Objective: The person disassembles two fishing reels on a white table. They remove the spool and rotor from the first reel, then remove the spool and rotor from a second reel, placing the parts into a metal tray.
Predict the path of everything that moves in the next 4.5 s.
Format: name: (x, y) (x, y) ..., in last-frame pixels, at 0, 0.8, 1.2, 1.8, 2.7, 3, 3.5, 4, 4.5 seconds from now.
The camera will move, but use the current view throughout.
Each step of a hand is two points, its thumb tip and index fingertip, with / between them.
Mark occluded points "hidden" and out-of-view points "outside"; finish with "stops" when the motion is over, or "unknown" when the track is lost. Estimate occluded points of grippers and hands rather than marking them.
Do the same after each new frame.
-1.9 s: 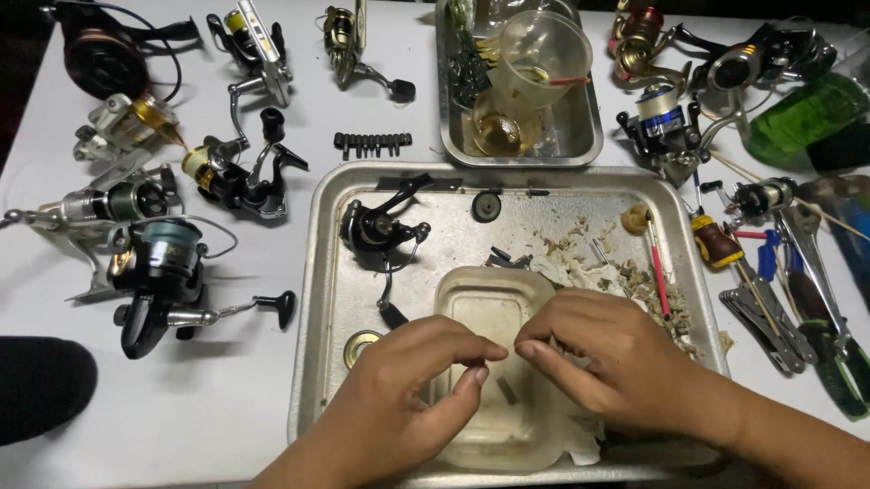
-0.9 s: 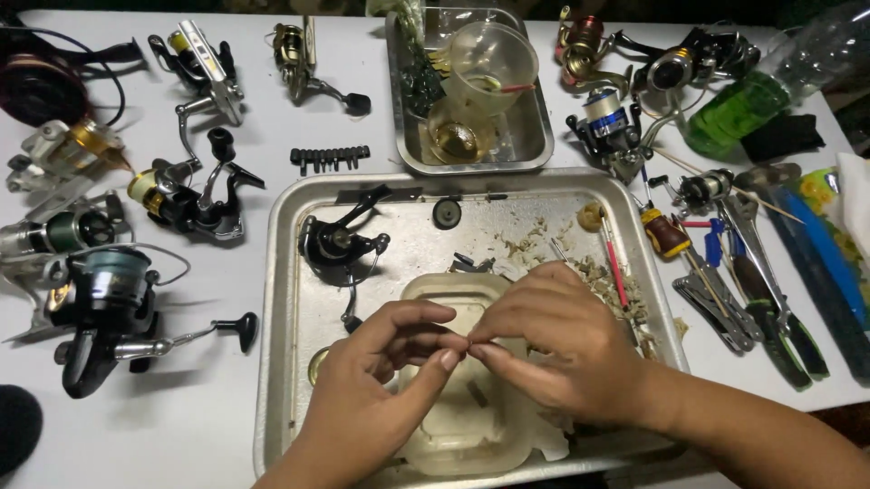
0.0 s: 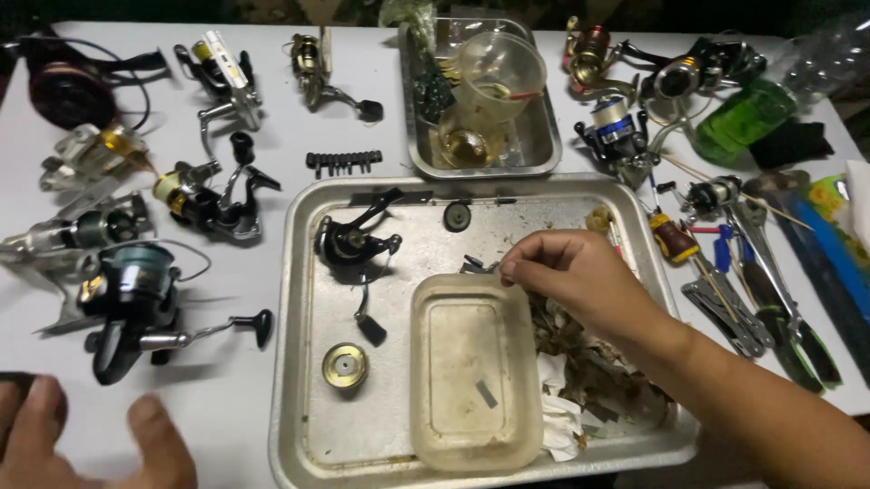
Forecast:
black spinning reel with silver crank: (128, 307) (115, 319) (25, 379) (391, 231) (381, 261) (386, 259) (389, 259) (386, 261) (382, 259)
spool with light blue line: (141, 268) (137, 276) (17, 327) (432, 208) (420, 237) (426, 236) stops
black and gold drag knob: (145, 251) hidden hidden (451, 197) (441, 228) (447, 226) stops
right hand: (504, 270)/(498, 275) (471, 323)/(463, 322) (549, 260)/(513, 217) (475, 186)/(462, 169) (456, 229)/(445, 214) (453, 210)/(459, 202) (463, 219)/(462, 204) (463, 216)/(459, 204) (457, 215)/(454, 200)

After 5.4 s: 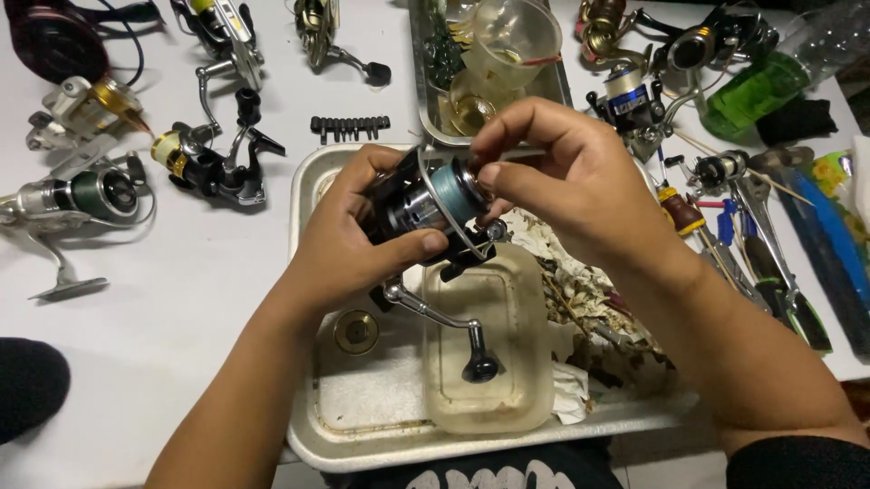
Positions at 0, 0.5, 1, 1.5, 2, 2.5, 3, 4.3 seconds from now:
black spinning reel with silver crank: (412, 217) (423, 222) (427, 224) (427, 222) (426, 221) (426, 218) (421, 218) (433, 227)
spool with light blue line: (454, 193) (470, 200) (473, 202) (473, 202) (474, 201) (476, 200) (474, 200) (484, 212)
black and gold drag knob: (476, 183) (493, 192) (494, 195) (496, 198) (497, 193) (500, 194) (498, 195) (508, 208)
left hand: (441, 238)/(412, 180) (453, 244)/(425, 186) (459, 252)/(427, 190) (460, 256)/(428, 192) (459, 253)/(428, 186) (462, 254)/(428, 188) (459, 252)/(428, 186) (462, 263)/(434, 196)
right hand: (480, 177)/(479, 155) (501, 175)/(489, 141) (516, 196)/(500, 187) (514, 206)/(503, 193) (509, 200)/(499, 182) (512, 205)/(494, 165) (515, 202)/(508, 190) (509, 208)/(507, 167)

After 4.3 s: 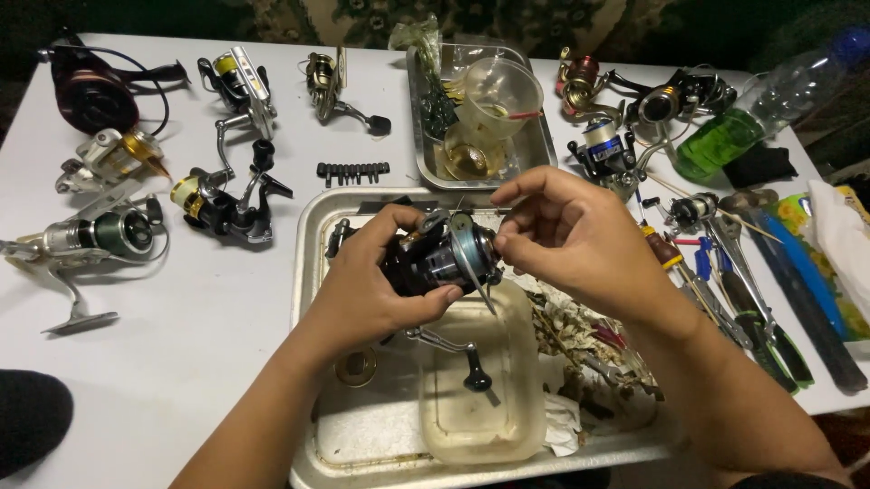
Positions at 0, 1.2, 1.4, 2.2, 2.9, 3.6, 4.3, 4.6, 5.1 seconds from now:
black spinning reel with silver crank: (428, 265) (429, 281) (432, 282) (397, 263) (407, 260) (396, 264) (391, 253) (393, 250) (396, 247)
spool with light blue line: (474, 251) (478, 277) (480, 277) (439, 242) (461, 246) (497, 359) (478, 403) stops
black and gold drag knob: (495, 247) (510, 269) (521, 265) (504, 287) (491, 298) (477, 311) stops
left hand: (454, 298)/(429, 237) (439, 289)/(457, 270) (439, 294)/(458, 261) (410, 264)/(422, 239) (424, 272)/(434, 225) (376, 260)/(421, 204) (361, 249)/(402, 195) (369, 228)/(405, 191) (385, 220)/(405, 184)
right hand: (496, 247)/(494, 212) (529, 280)/(570, 259) (542, 269)/(585, 243) (518, 295)/(495, 266) (489, 280)/(468, 187) (505, 382)/(479, 344) (473, 329)/(469, 324) (447, 345)/(465, 347) (458, 328)/(472, 336)

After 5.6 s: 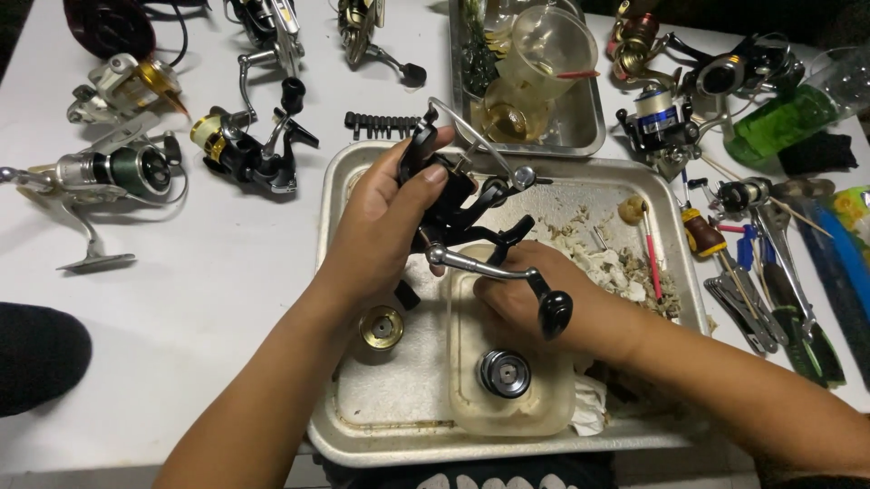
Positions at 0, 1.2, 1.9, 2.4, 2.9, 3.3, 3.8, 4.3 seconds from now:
black spinning reel with silver crank: (443, 204) (476, 238) (475, 245) (477, 253) (484, 266) (488, 265) (486, 256) (486, 258)
left hand: (438, 172)/(453, 132) (494, 233)/(504, 177) (503, 259)/(518, 184) (499, 261)/(522, 191) (503, 264)/(527, 204) (506, 261)/(527, 201) stops
right hand: (490, 305)/(500, 302) (556, 205)/(550, 211) (561, 224)/(557, 233) (567, 236)/(558, 238) (565, 252)/(554, 253) (573, 255)/(564, 250) (567, 258)/(562, 240) (569, 252)/(557, 239)

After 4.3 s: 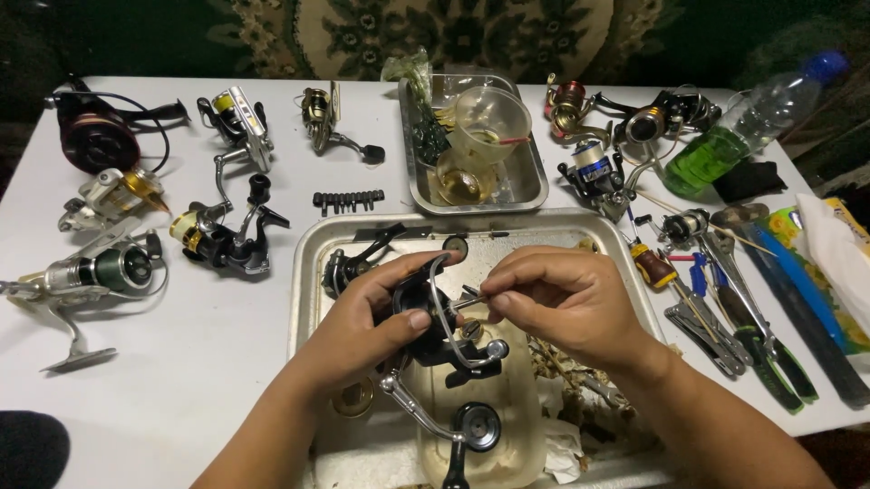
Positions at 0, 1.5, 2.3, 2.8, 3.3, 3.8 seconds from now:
black spinning reel with silver crank: (421, 315) (404, 316) (409, 322) (394, 313) (378, 292) (385, 289)
left hand: (431, 313)/(457, 256) (430, 337)/(444, 250) (431, 346)/(449, 258) (409, 332)/(426, 242) (379, 296)/(385, 225) (379, 280)/(390, 221)
right hand: (494, 302)/(483, 291) (479, 311)/(478, 297) (458, 326)/(459, 312) (565, 288)/(553, 246) (483, 347)/(473, 314) (482, 463)/(471, 431)

